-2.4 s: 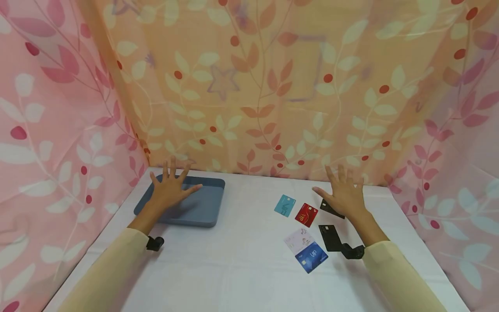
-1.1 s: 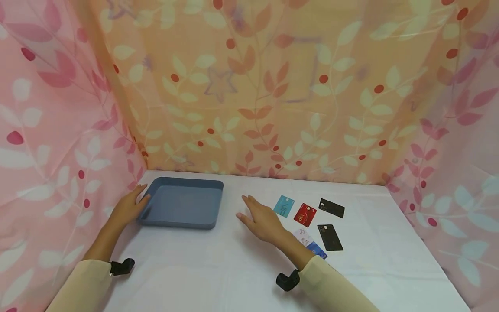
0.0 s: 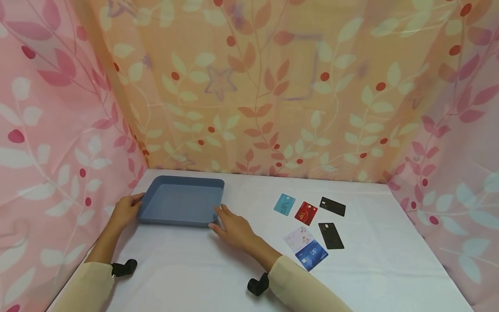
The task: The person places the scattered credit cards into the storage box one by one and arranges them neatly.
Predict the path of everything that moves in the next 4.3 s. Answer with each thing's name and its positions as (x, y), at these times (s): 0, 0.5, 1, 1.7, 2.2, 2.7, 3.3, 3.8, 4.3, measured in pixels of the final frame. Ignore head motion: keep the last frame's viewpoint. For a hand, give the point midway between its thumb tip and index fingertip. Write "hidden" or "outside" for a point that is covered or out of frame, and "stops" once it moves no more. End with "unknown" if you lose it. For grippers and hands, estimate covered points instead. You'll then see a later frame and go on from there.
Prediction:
blue-gray plastic tray: (182, 200) (183, 201) (191, 203) (208, 207) (223, 208) (234, 211) stops
left hand: (139, 199) (139, 199) (150, 202) (167, 205) (182, 207) (193, 209) (196, 203) stops
right hand: (210, 217) (211, 218) (223, 217) (241, 221) (257, 224) (270, 226) (273, 227) stops

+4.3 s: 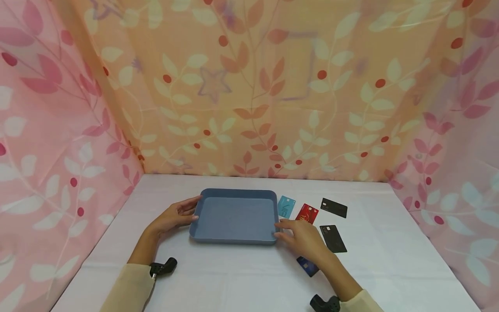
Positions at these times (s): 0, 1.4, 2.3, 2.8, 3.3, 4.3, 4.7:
black credit card: (333, 238) (332, 237) (328, 235) (326, 235) (327, 233) (335, 228) (333, 227)
right hand: (275, 232) (336, 241) (334, 242) (333, 241) (335, 239) (340, 235) (341, 231)

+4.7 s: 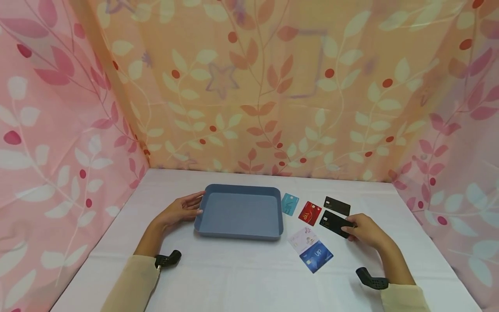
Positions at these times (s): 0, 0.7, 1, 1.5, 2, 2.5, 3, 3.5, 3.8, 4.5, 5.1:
black credit card: (336, 224) (332, 217) (330, 211) (319, 207) (295, 205) (281, 202) (270, 198) (258, 196) (250, 195) (233, 197) (227, 199)
right hand: (344, 229) (341, 220) (339, 212) (328, 207) (304, 205) (291, 202) (281, 197) (268, 194) (259, 194) (242, 196) (235, 197)

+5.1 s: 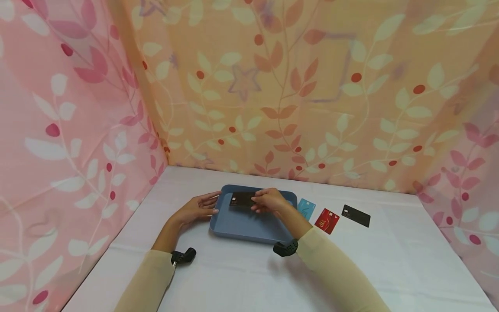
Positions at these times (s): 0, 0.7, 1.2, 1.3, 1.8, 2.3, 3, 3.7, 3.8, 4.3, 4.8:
black credit card: (243, 200) (237, 203) stops
right hand: (251, 199) (243, 200) (242, 203) (243, 203) (243, 203) (242, 204) (244, 201) (257, 201) (262, 202) (284, 211) (306, 226)

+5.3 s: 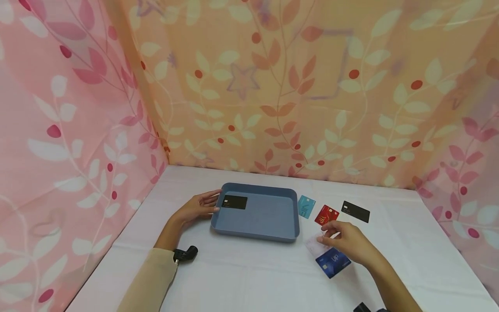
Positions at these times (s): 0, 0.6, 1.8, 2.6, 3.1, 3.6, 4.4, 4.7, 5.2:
dark blue VIP card: (333, 262) (333, 262) (327, 258) (327, 257) (328, 259) (334, 260) (343, 254) (342, 246) (339, 230)
right hand: (319, 237) (327, 246) (332, 261) (333, 260) (334, 260) (344, 256) (353, 247) (355, 243) (353, 229)

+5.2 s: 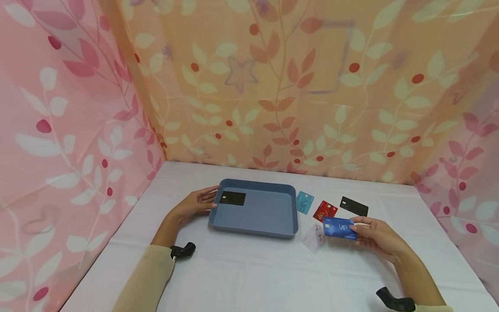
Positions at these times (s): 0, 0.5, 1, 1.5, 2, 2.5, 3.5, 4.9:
dark blue VIP card: (340, 228) (332, 220) (320, 215) (306, 211) (292, 206) (282, 200) (267, 197) (258, 199)
right hand: (352, 226) (346, 219) (333, 213) (318, 208) (304, 202) (293, 196) (276, 193) (266, 196)

